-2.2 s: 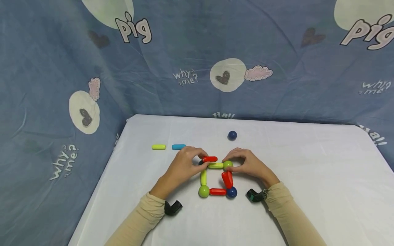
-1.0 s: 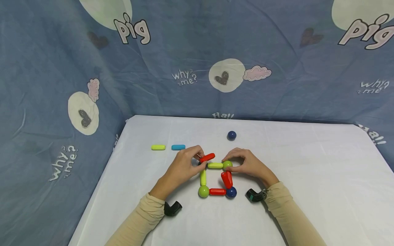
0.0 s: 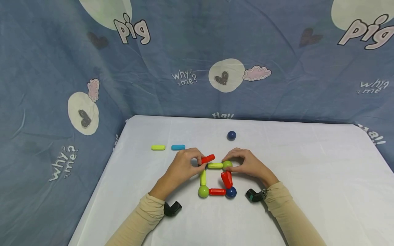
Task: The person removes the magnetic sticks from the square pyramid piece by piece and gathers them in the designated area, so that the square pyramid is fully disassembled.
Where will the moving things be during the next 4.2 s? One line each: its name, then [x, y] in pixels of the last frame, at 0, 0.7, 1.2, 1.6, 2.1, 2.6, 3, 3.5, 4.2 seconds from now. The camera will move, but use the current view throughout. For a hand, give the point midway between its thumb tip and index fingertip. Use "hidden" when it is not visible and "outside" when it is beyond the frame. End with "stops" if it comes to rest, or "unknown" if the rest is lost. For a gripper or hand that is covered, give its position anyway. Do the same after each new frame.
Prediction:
red magnetic stick: [207, 159] [204, 156] [203, 156] [181, 145] [140, 143] [141, 148] stops
left hand: [197, 164] [200, 157] [199, 158] [177, 147] [137, 143] [136, 148] stops

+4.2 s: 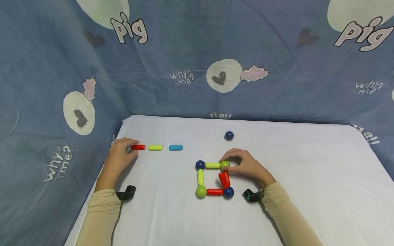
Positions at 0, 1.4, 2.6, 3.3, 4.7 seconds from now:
red magnetic stick: [223, 180] [223, 180] [218, 182] [209, 172] [207, 172]
left hand: [132, 146] [195, 167] [211, 182] [203, 174] [203, 174]
right hand: [216, 166] [219, 187] stops

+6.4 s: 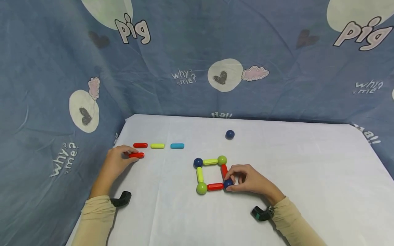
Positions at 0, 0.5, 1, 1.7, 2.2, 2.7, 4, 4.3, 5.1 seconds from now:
yellow-green magnetic stick: [200, 175] [200, 175] [200, 175] [200, 175] [200, 175] [200, 176] [215, 172] [215, 173] [216, 168]
dark blue magnetic ball: [198, 163] [198, 163] [198, 163] [198, 163] [198, 163] [199, 164] [228, 169] [228, 170] [229, 166]
magnetic stick and ball assembly: [213, 174] [213, 174] [213, 174] [213, 174] [213, 174] [213, 178] [216, 186] [217, 187] [216, 190]
left hand: [133, 155] [133, 155] [133, 156] [134, 155] [161, 159] [197, 189] [202, 173] [203, 174] [197, 181]
right hand: [220, 184] [220, 184] [220, 184] [221, 180] [219, 167] [220, 167] [212, 171] [213, 172] [215, 167]

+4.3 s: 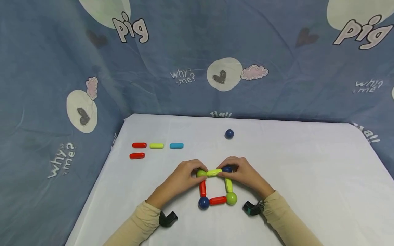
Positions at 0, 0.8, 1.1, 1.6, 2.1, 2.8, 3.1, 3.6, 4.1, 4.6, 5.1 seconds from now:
yellow-green magnetic stick: [214, 173] [215, 168] [215, 169] [215, 169] [213, 169] [212, 169] [212, 169] [212, 169] [212, 169] [212, 169] [205, 167]
left hand: [202, 174] [196, 181] [198, 183] [201, 174] [206, 170] [205, 170] [205, 170] [205, 170] [205, 171] [205, 170] [199, 169]

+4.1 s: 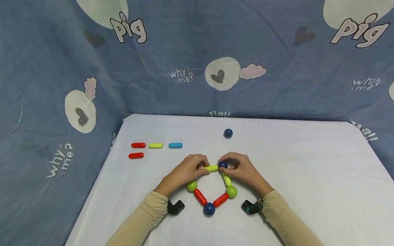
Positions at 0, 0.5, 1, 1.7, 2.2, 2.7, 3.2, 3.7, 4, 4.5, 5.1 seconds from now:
yellow-green magnetic stick: [211, 168] [211, 168] [204, 167] [202, 166] [177, 160] [158, 155] stops
left hand: [204, 170] [204, 170] [197, 168] [196, 166] [173, 161] [152, 156] [149, 155] [148, 155] [148, 155] [150, 154] [184, 166]

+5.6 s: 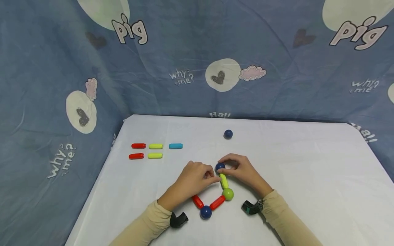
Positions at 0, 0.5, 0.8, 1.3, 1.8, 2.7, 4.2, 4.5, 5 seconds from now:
dark blue magnetic ball: [220, 167] [219, 169] [219, 169] [219, 168] [219, 167] [221, 163] [240, 140] stops
magnetic stick and ball assembly: [209, 195] [208, 196] [208, 196] [206, 194] [204, 192] [203, 191] stops
right hand: [212, 166] [213, 168] [212, 168] [213, 166] [213, 165] [214, 162] [235, 139] stops

